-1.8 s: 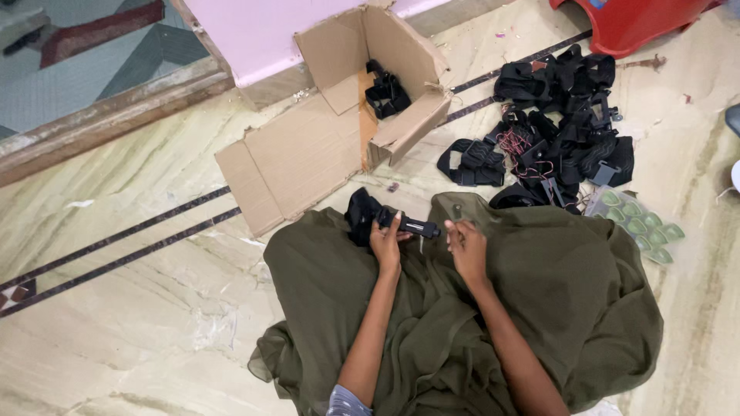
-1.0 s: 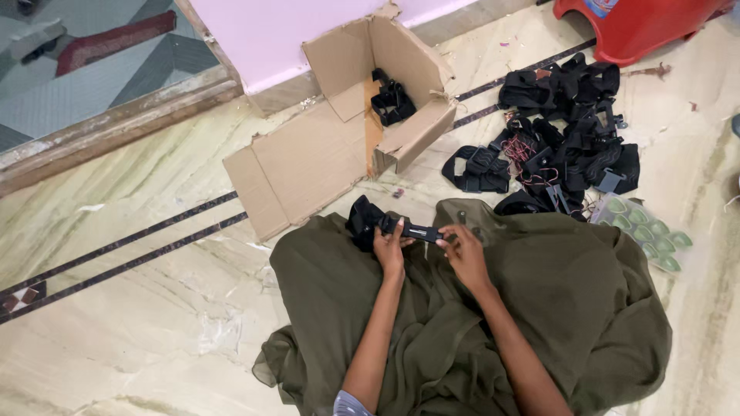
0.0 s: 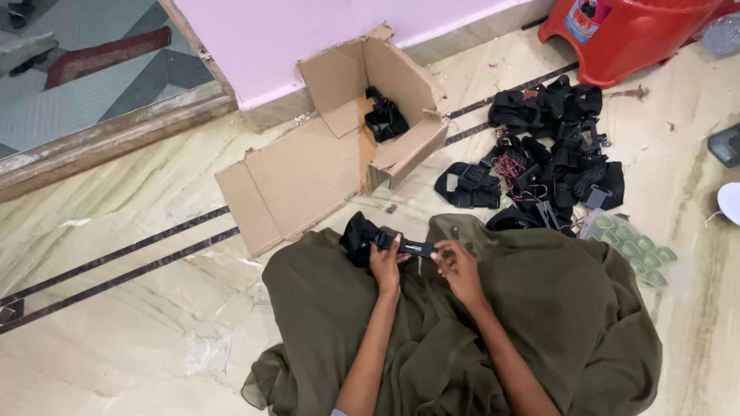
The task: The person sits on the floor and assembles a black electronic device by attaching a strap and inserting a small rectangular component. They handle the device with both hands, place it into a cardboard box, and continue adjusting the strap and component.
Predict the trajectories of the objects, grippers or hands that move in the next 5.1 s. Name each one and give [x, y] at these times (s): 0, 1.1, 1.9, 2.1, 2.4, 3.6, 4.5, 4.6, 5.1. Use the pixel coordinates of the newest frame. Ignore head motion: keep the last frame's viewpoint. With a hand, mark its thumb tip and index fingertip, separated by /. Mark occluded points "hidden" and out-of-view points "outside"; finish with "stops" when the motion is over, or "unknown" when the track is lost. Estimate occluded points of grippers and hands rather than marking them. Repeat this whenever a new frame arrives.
left hand: [396, 238]/[388, 237] [395, 241]/[382, 237] [395, 241]/[375, 237] [395, 242]/[373, 239] [396, 244]/[372, 241] [398, 244]/[385, 238] [403, 243]/[382, 235] [403, 243]/[390, 237] [407, 244]/[390, 236]
right hand: [435, 255]/[437, 249] [436, 255]/[436, 251] [433, 254]/[439, 242] [433, 256]/[434, 248] [434, 248]/[435, 252] [439, 247]/[439, 244] [434, 247]/[433, 245] [438, 246]/[437, 244] [439, 240]/[436, 241]

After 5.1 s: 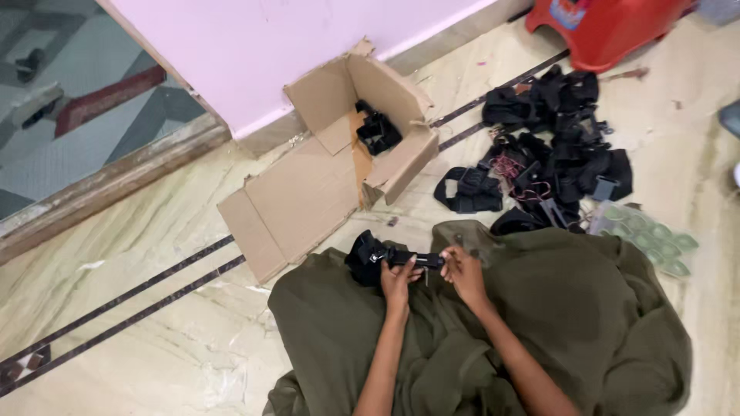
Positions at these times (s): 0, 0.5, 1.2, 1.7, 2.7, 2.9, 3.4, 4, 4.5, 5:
left hand: [411, 259]/[394, 252] [408, 256]/[392, 252] [403, 260]/[387, 254] [400, 259]/[392, 256] [400, 258]/[391, 255] [396, 259]/[377, 254] [399, 261]/[385, 255] [399, 260]/[382, 254] [401, 259]/[389, 253] [397, 261]/[376, 256]
right hand: [443, 252]/[440, 253] [446, 253]/[442, 261] [440, 262]/[438, 263] [442, 254]/[444, 262] [436, 265]/[437, 274] [442, 263]/[443, 258] [432, 267]/[434, 260] [429, 266]/[432, 259] [435, 258]/[436, 257] [436, 258]/[436, 256]

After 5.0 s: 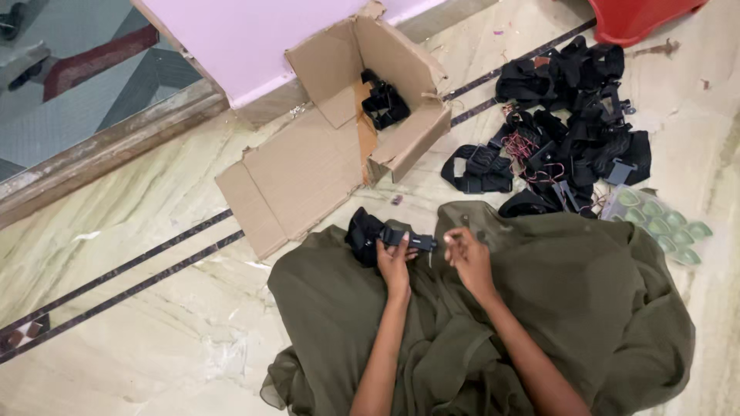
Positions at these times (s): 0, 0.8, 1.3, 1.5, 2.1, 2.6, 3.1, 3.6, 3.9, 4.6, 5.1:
right hand: [445, 238]/[445, 236] [437, 240]/[439, 257] [444, 234]/[444, 248] [432, 251]/[437, 237] [442, 240]/[441, 245] [439, 236]/[438, 244] [441, 238]/[442, 240] [447, 242]/[445, 234] [438, 239]/[439, 242] [432, 247]/[436, 233] [433, 246]/[440, 235]

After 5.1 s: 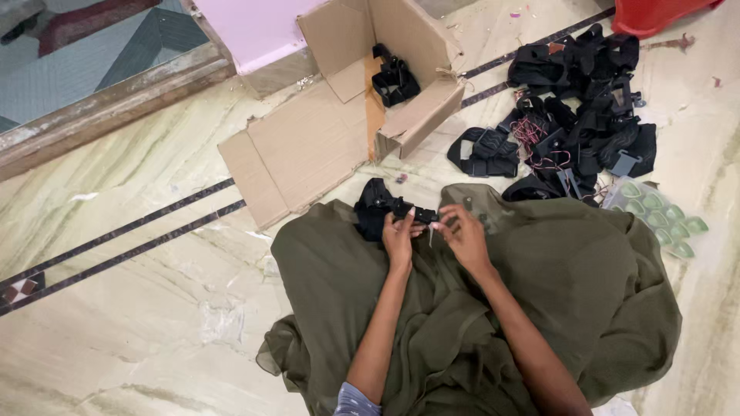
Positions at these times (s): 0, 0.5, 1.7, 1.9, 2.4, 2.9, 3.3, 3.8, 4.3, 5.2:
left hand: [411, 211]/[395, 206] [412, 212]/[392, 205] [416, 212]/[393, 198] [415, 212]/[391, 199] [415, 212]/[394, 200] [415, 212]/[393, 200] [414, 212]/[393, 199] [414, 212]/[394, 200] [417, 213]/[397, 200] [425, 216]/[409, 203]

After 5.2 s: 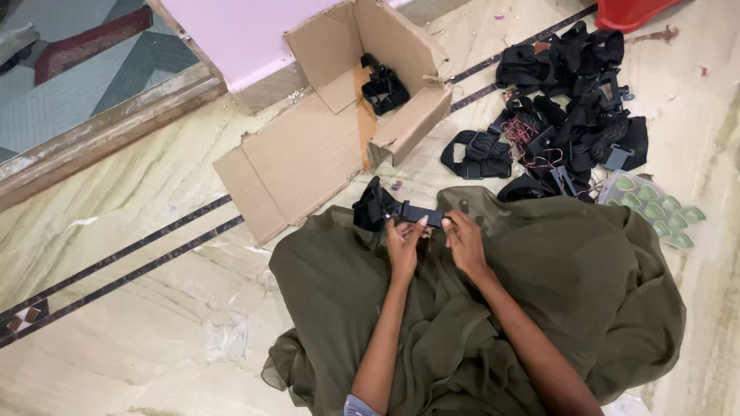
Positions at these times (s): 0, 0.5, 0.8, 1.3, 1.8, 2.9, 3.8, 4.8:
black head strap with phone clamp: [394, 209] [392, 222] [396, 218] [403, 212] [419, 211] [407, 238] [409, 233] [413, 238]
left hand: [422, 221]/[405, 209] [385, 222]/[402, 215] [399, 220]/[406, 213] [424, 221]/[422, 210] [385, 218]/[386, 221] [400, 221]/[396, 219] [409, 215]/[407, 219] [422, 234]/[421, 226]
right hand: [444, 219]/[443, 219] [440, 226]/[443, 222] [449, 222]/[448, 225] [458, 213]/[455, 211] [462, 209]/[468, 220] [444, 238]/[435, 238] [428, 257]/[434, 238] [427, 264]/[427, 245]

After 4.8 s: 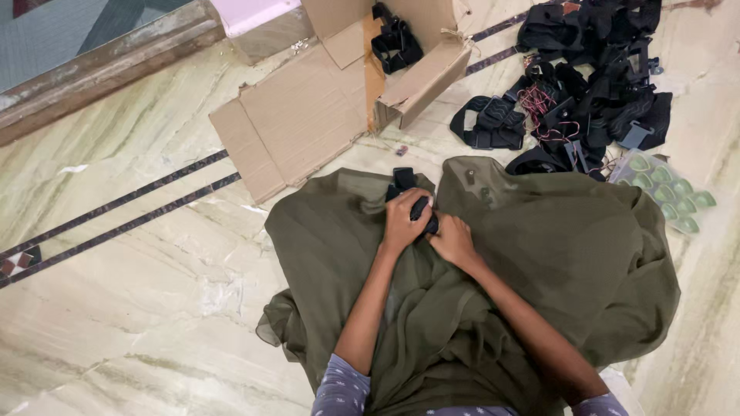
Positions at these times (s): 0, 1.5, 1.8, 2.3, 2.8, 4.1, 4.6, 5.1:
black head strap with phone clamp: [416, 208] [413, 206] [414, 205] [414, 206] [436, 197] [456, 207] [435, 198] [401, 139]
left hand: [427, 204]/[426, 196] [424, 199]/[425, 194] [423, 200]/[426, 193] [418, 200]/[424, 195] [387, 185]/[406, 166] [430, 210]/[442, 215] [421, 218]/[428, 215] [382, 211]/[378, 170]
right hand: [428, 234]/[430, 216] [428, 234]/[430, 215] [428, 236]/[430, 219] [429, 236]/[430, 227] [443, 228]/[441, 223] [497, 220]/[480, 230] [434, 221]/[453, 192] [396, 158]/[418, 125]

